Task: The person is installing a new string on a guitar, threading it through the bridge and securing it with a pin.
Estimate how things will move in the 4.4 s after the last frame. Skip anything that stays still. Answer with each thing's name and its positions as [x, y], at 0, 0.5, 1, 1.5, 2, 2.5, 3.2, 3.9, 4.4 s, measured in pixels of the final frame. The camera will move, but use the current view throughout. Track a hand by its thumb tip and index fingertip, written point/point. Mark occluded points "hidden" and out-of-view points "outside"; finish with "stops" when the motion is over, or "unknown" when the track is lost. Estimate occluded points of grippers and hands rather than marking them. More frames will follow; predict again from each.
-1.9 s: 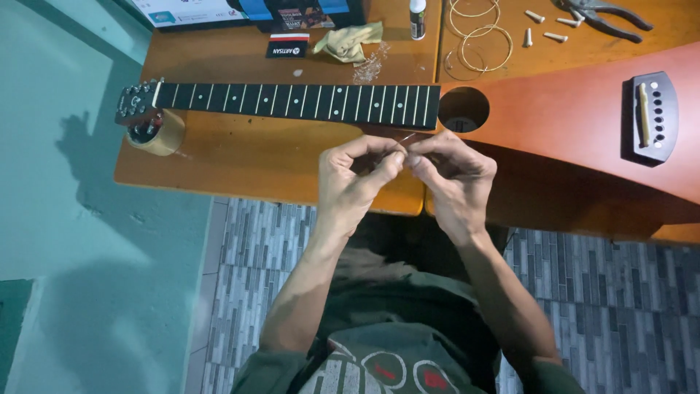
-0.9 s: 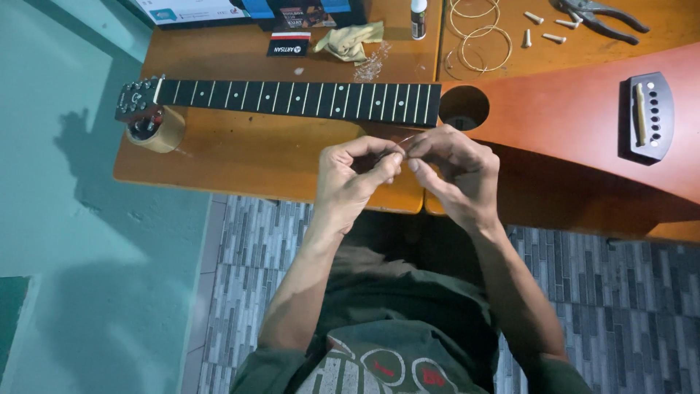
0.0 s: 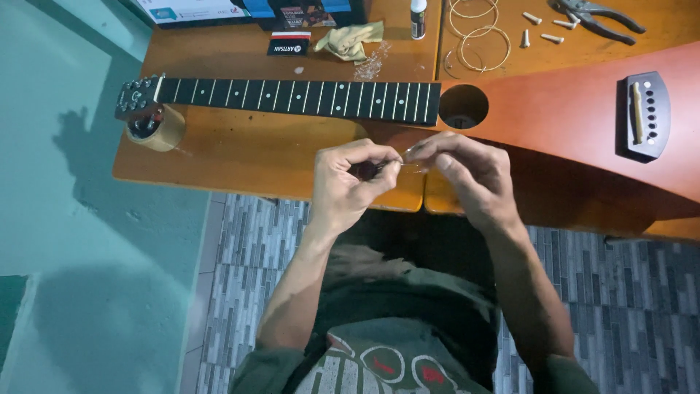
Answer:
coiled bronze guitar string: [402, 164] [398, 168] [400, 170] [404, 175] [402, 187] [405, 180] stops
left hand: [404, 165]/[401, 162] [403, 175]/[407, 177] [403, 178]/[404, 180] [415, 181]/[416, 175] [399, 189]/[412, 168] [407, 186]/[409, 182] [406, 181]/[408, 180] [400, 184]/[398, 186] [400, 180]/[402, 180]
right hand: [434, 156]/[414, 157] [427, 193]/[416, 207] [449, 181]/[433, 211] [425, 191]/[435, 208] [426, 190]/[426, 207] [425, 185]/[421, 192] [424, 182]/[433, 193] [451, 173]/[446, 158] [423, 185]/[423, 172]

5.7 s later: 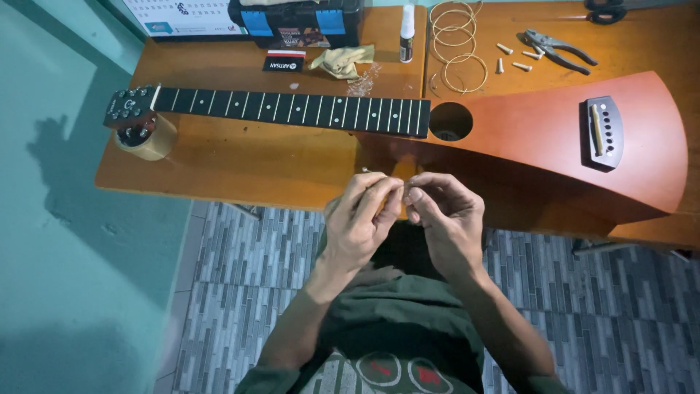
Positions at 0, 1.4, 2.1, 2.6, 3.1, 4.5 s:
coiled bronze guitar string: [402, 190] [399, 191] [401, 198] [393, 205] [394, 207] [400, 214]
left hand: [398, 186]/[399, 183] [389, 188]/[392, 186] [395, 204]/[403, 194] [388, 210]/[396, 209] [391, 210]/[396, 204] [390, 222]/[404, 220]
right hand: [409, 193]/[410, 181] [406, 201]/[405, 184] [405, 198]/[403, 187] [399, 207]/[396, 205] [402, 209]/[401, 189] [416, 196]/[407, 212]

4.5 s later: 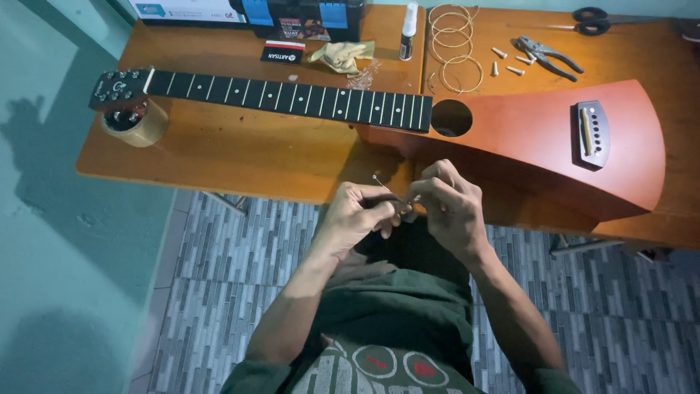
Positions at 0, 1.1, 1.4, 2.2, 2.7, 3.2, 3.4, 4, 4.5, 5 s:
left hand: [393, 211]/[407, 209] [401, 210]/[407, 208] [396, 211]/[400, 215] [404, 207]/[408, 208] [401, 206]/[413, 206] [407, 209]/[410, 205] [407, 206]/[412, 203] [411, 212]/[415, 206] [408, 207]/[412, 205] [376, 202]/[388, 199]
right hand: [418, 187]/[410, 201] [409, 209]/[405, 205] [415, 205]/[413, 200] [419, 208]/[409, 209] [416, 203]/[413, 198] [422, 198]/[420, 197] [424, 198]/[421, 196] [438, 206]/[430, 201] [423, 204]/[418, 201] [419, 197]/[415, 196]

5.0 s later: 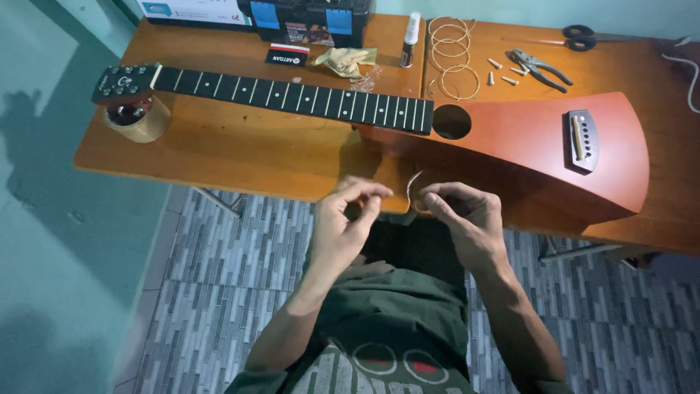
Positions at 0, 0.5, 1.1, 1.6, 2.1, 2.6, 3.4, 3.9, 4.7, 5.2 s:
coiled bronze guitar string: [411, 199] [413, 206] [412, 203] [414, 212] [415, 218] [418, 218] [417, 216] [422, 216] [425, 223] [412, 232]
left hand: [379, 200]/[390, 197] [404, 215]/[409, 190] [401, 202]/[411, 192] [411, 208]/[418, 203] [411, 216]/[423, 203] [419, 222]/[430, 215] [424, 224]/[429, 216] [407, 219]/[425, 215] [424, 227]/[433, 225] [425, 220]/[430, 223]
right hand: [421, 196]/[416, 195] [430, 192]/[423, 189] [423, 188]/[422, 180] [428, 201]/[425, 193] [424, 201]/[424, 198] [429, 205]/[427, 202] [429, 203]/[429, 203] [437, 195]/[436, 197] [441, 215]/[437, 214] [440, 220]/[433, 221]

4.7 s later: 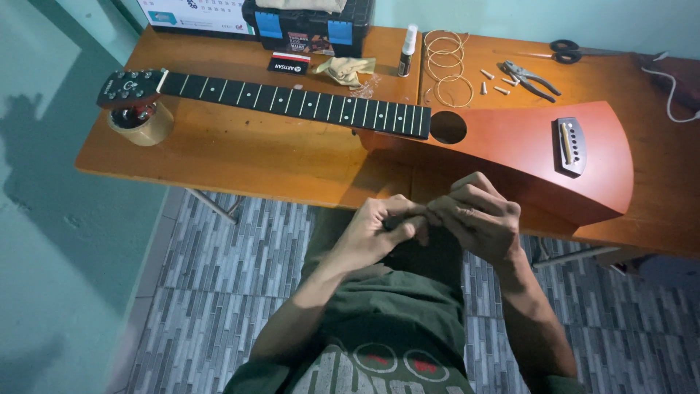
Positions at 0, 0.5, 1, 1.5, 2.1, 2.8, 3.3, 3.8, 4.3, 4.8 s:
coiled bronze guitar string: [422, 221] [410, 230] [421, 223] [420, 229] [418, 227] [422, 222] [414, 233] [414, 225] [413, 221] [418, 213]
left hand: [421, 225]/[429, 223] [422, 219]/[427, 222] [420, 222]/[433, 229] [418, 238]/[425, 237] [422, 234]/[418, 231] [424, 223]/[436, 214] [419, 235]/[430, 227] [414, 223]/[423, 226] [409, 222]/[413, 226] [409, 211]/[415, 217]
right hand: [437, 213]/[433, 212] [437, 218]/[430, 219] [436, 209]/[438, 222] [436, 221]/[431, 227] [439, 218]/[435, 219] [435, 210]/[435, 210] [436, 224]/[426, 230] [436, 213]/[430, 213] [431, 211]/[426, 190] [425, 214]/[426, 198]

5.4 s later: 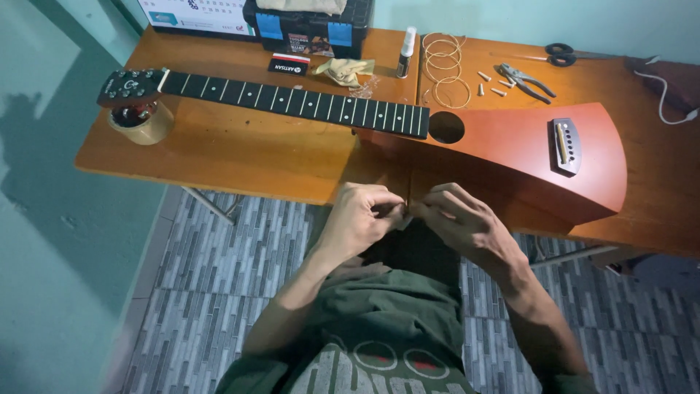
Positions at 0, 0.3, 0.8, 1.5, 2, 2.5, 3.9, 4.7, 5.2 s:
coiled bronze guitar string: [408, 209] [416, 203] [416, 197] [419, 199] [403, 203] [409, 191] [396, 208] [409, 228] [420, 222]
left hand: [404, 209]/[408, 211] [406, 204]/[413, 207] [414, 198]/[415, 191] [415, 204]/[416, 193] [402, 206]/[403, 198] [390, 193]/[390, 170] [387, 185]/[395, 186] [390, 212]/[397, 210] [415, 221]/[423, 220]
right hand: [423, 213]/[416, 217] [433, 214]/[430, 202] [417, 203]/[422, 190] [425, 194]/[427, 194] [414, 201]/[408, 206] [433, 188]/[432, 179] [417, 217]/[430, 185] [444, 184]/[442, 189] [425, 204]/[427, 212]

